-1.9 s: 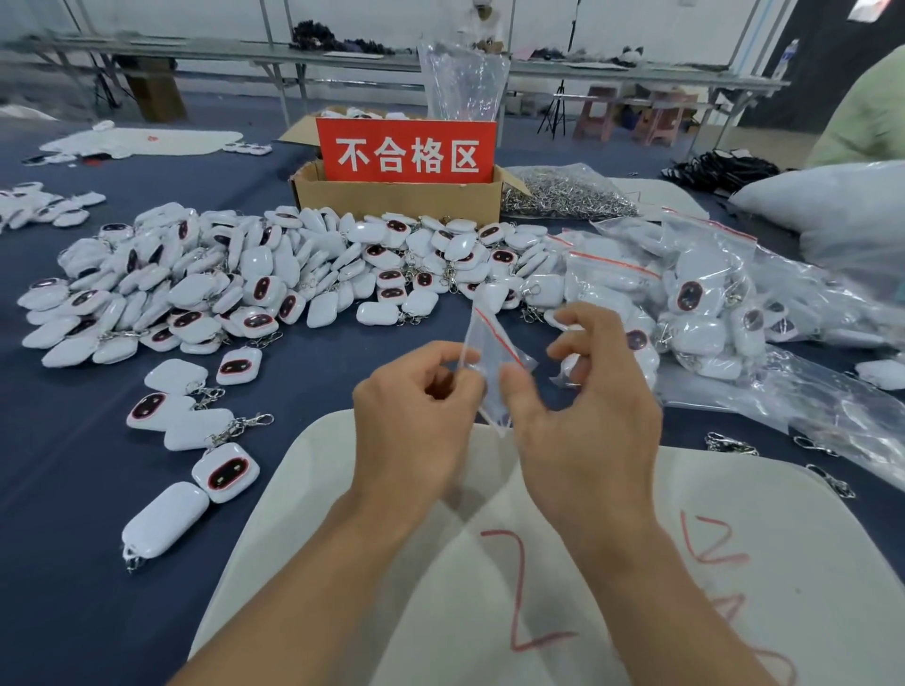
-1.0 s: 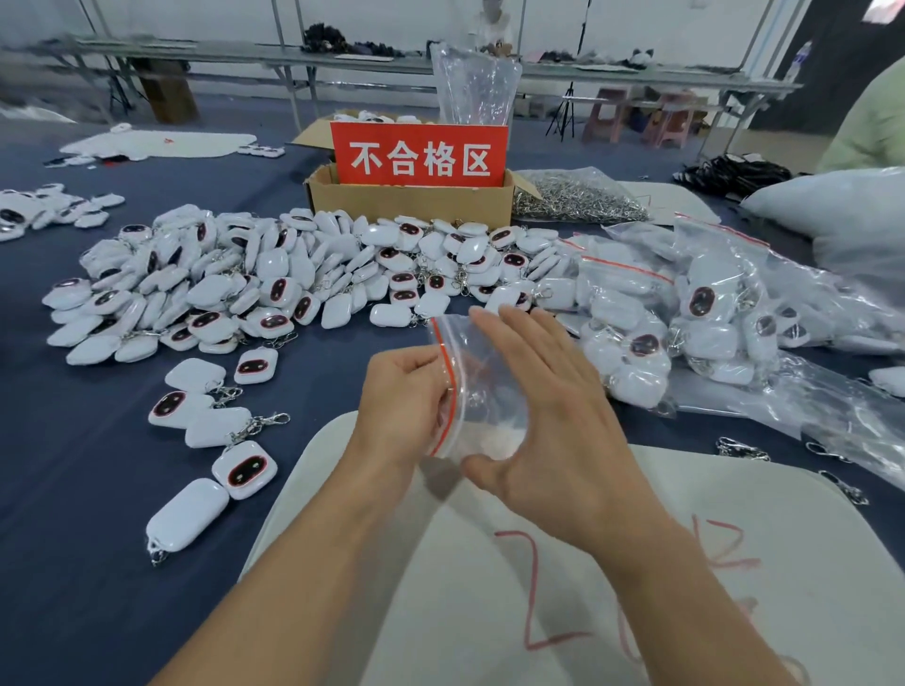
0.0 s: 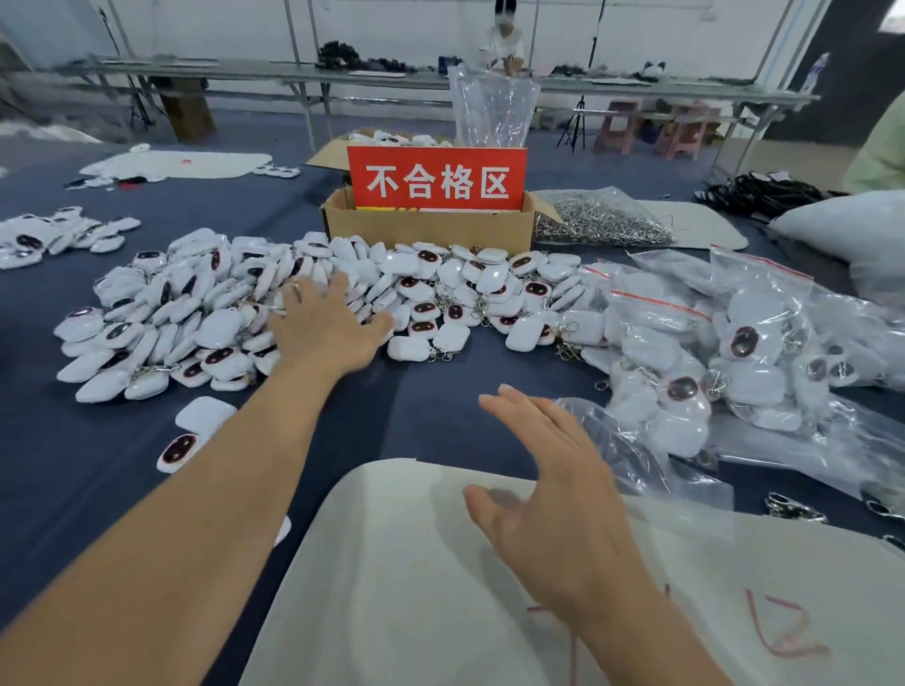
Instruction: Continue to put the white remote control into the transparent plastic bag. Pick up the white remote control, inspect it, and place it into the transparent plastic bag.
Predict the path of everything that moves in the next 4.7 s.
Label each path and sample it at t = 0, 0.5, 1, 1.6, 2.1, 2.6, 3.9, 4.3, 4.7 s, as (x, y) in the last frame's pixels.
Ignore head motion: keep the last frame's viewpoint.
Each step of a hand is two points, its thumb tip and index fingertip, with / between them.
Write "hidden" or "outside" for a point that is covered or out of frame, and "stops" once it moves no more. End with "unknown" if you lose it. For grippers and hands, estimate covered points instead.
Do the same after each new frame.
white keychain remote control: hidden hidden (496, 406) (510, 379) (541, 430) (546, 442) (537, 425) (538, 432) (548, 416)
left hand: (388, 315)/(337, 276) (504, 371)/(502, 309) (497, 417)/(512, 378) (518, 386)/(507, 403) (535, 437)/(547, 410) (533, 445)/(548, 429) (527, 408)/(526, 405) (522, 411)/(532, 385) (531, 397)/(531, 384)
right hand: (470, 491)/(474, 395) (491, 481)/(487, 419) (537, 463)/(506, 439) (579, 444)/(551, 420) (546, 439)/(519, 435) (546, 443)/(522, 439) (527, 444)/(534, 415) (537, 442)/(515, 421) (533, 432)/(514, 429)

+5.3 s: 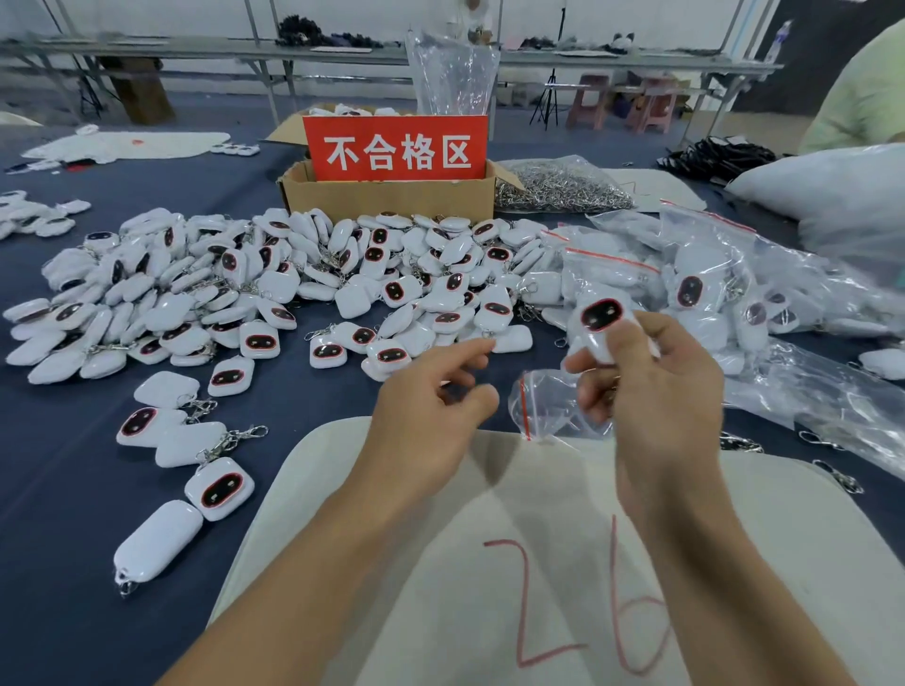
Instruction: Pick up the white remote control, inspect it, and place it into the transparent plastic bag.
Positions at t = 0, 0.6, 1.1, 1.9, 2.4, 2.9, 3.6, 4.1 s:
transparent zip bag with red strip: (566, 407) (566, 407) (523, 411) (435, 343) (436, 333) (432, 334) (413, 311) (336, 384)
white keychain remote control: (605, 327) (568, 358) (568, 356) (519, 389) (511, 394) hidden hidden (318, 406)
white keychain remote control: hidden (434, 370) (434, 370) (434, 370) (434, 370) (434, 370) (434, 370) (448, 385)
left hand: (487, 388)/(501, 344) (511, 400)/(516, 384) (511, 406)/(519, 395) (482, 392)/(492, 379) (486, 379)/(478, 314) (498, 388)/(509, 312) (381, 288)/(351, 230) (422, 391)/(435, 319)
right hand: (610, 324)/(597, 332) (559, 367)/(553, 363) (566, 360)/(555, 357) (512, 400)/(498, 388) (513, 396)/(497, 390) (497, 393)/(483, 392) (506, 406)/(492, 353) (455, 401)/(447, 383)

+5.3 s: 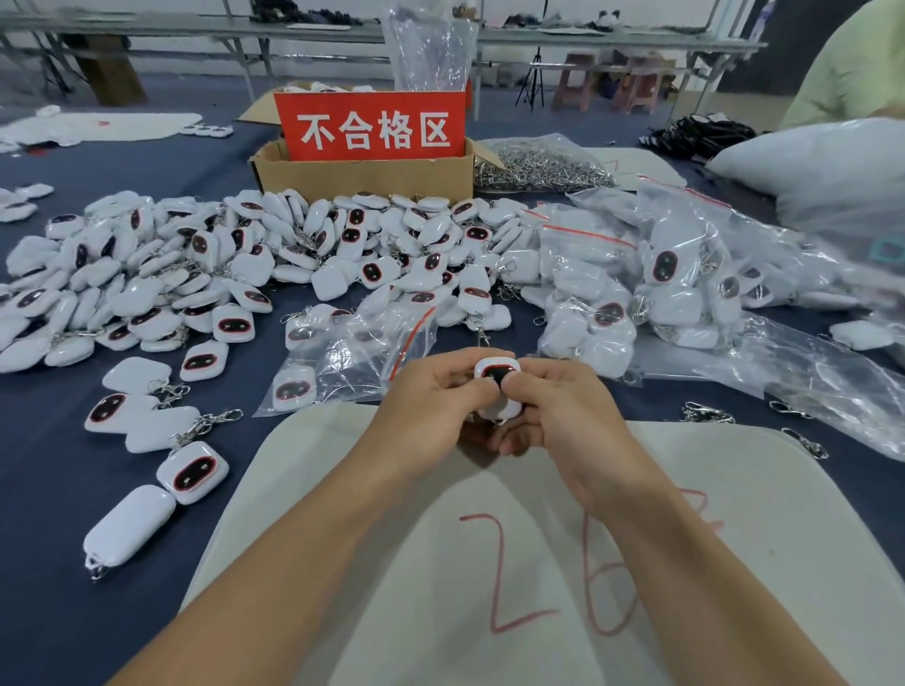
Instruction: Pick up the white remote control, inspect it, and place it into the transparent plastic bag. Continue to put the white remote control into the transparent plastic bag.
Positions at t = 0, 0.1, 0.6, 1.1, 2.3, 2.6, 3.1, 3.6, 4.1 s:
white keychain remote control: (496, 386) (495, 385) (493, 385) (498, 382) (513, 386) (512, 387) (501, 367) (500, 369) (522, 379)
left hand: (494, 396)/(522, 371) (494, 389)/(522, 371) (482, 386)/(517, 367) (498, 381)/(521, 367) (481, 379)/(513, 396) (489, 363)/(511, 400) (465, 351)/(501, 358) (484, 359)/(498, 373) (526, 381)/(533, 352)
right hand: (503, 388)/(471, 385) (502, 386)/(470, 384) (493, 388)/(470, 385) (494, 409)/(475, 399) (511, 367)/(522, 383) (512, 366)/(522, 382) (490, 387)/(469, 353) (495, 386)/(479, 410) (488, 412)/(458, 381)

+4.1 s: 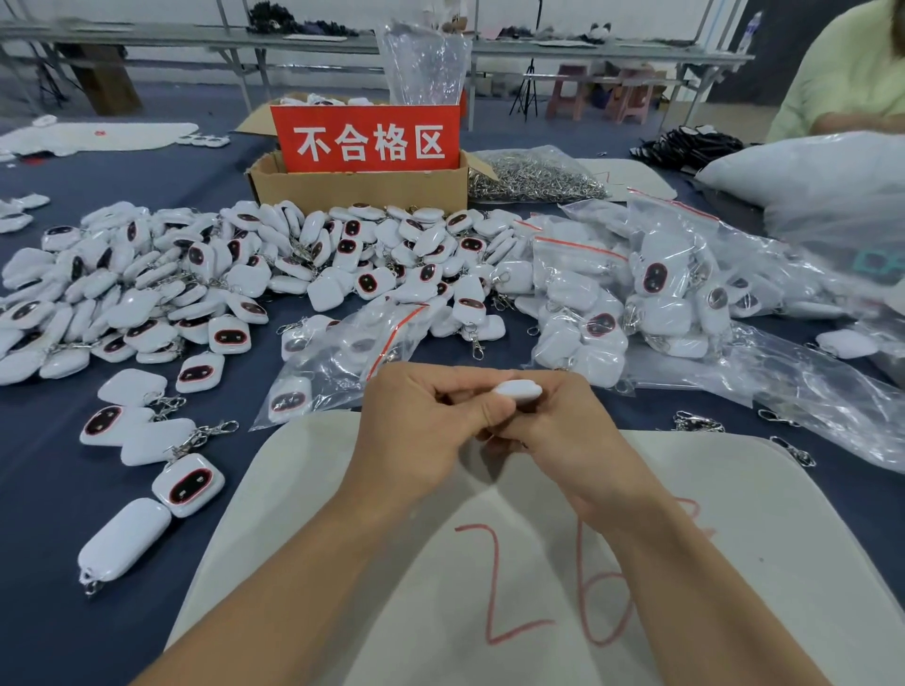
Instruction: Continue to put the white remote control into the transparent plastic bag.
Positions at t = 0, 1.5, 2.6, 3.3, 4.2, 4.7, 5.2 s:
white keychain remote control: (516, 390) (358, 367) (357, 391) stops
white keychain remote control: (484, 328) hidden (502, 371) (505, 375) (502, 384) (494, 383) (503, 372)
left hand: (520, 393)/(526, 364) (456, 409)/(435, 361) (471, 415)/(475, 337) (493, 388)/(510, 378) (497, 382)/(510, 355) (491, 375)/(499, 370) (489, 372)/(501, 374)
right hand: (483, 422)/(453, 392) (429, 354)/(373, 329) (506, 372)/(503, 384) (507, 394)/(496, 371) (506, 391)/(494, 375) (497, 390)/(484, 375) (495, 400)/(482, 360)

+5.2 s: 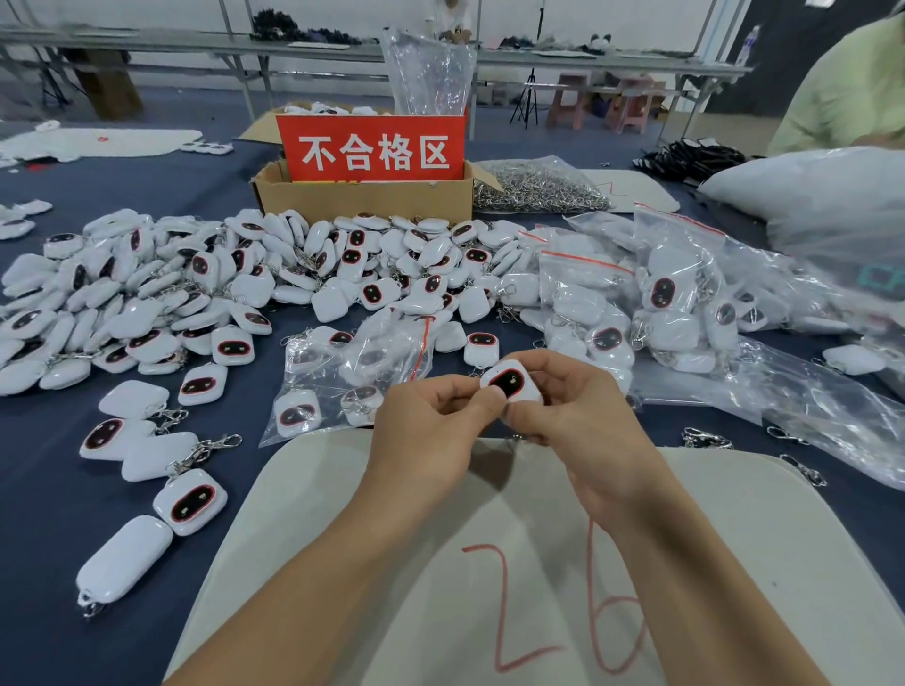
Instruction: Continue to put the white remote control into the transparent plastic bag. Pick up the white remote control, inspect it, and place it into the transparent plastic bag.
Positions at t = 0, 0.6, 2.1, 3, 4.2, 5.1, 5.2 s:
white keychain remote control: (511, 388) (513, 386) (497, 380) (437, 372) hidden hidden hidden
white keychain remote control: (481, 349) (481, 349) (481, 349) (481, 349) (460, 385) (511, 402) (511, 402)
left hand: (497, 388)/(509, 390) (506, 408)/(530, 373) (505, 375)/(505, 396) (423, 351)/(421, 345) (436, 364)/(423, 326) (479, 388)/(505, 381) (478, 388)/(506, 383)
right hand: (503, 416)/(489, 375) (518, 401)/(518, 347) (510, 426)/(479, 377) (450, 363)/(444, 382) (452, 387)/(469, 375) (488, 431)/(492, 417) (492, 431)/(490, 420)

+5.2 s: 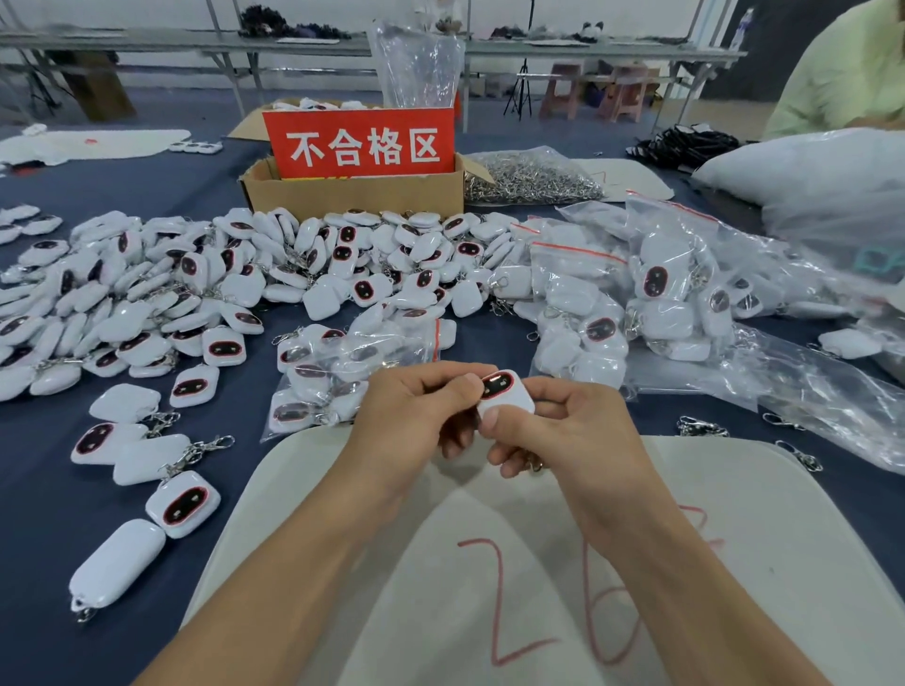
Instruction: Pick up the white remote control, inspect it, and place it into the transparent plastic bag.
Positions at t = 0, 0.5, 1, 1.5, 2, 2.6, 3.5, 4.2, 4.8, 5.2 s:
transparent zip bag with red strip: (351, 371) (351, 371) (351, 371) (351, 371) (351, 371) (351, 371) (351, 371) (339, 366) (323, 359) (400, 365)
white keychain remote control: (503, 396) (506, 407) (517, 411) (501, 418) (504, 414) (497, 418) (498, 395) (506, 373) hidden hidden
left hand: (470, 383)/(498, 377) (490, 401)/(499, 388) (504, 411)/(516, 369) (498, 410)/(505, 395) (496, 409)/(506, 391) (489, 394)/(483, 372) (502, 387)/(490, 369) (419, 368)/(410, 380) (416, 365)/(418, 379) (471, 388)/(473, 400)
right hand: (484, 425)/(482, 415) (495, 438)/(479, 408) (516, 414)/(488, 408) (509, 443)/(476, 420) (506, 447)/(472, 414) (491, 435)/(468, 383) (508, 390)/(505, 410) (514, 393)/(512, 364) (425, 372)/(413, 392) (473, 387)/(460, 366)

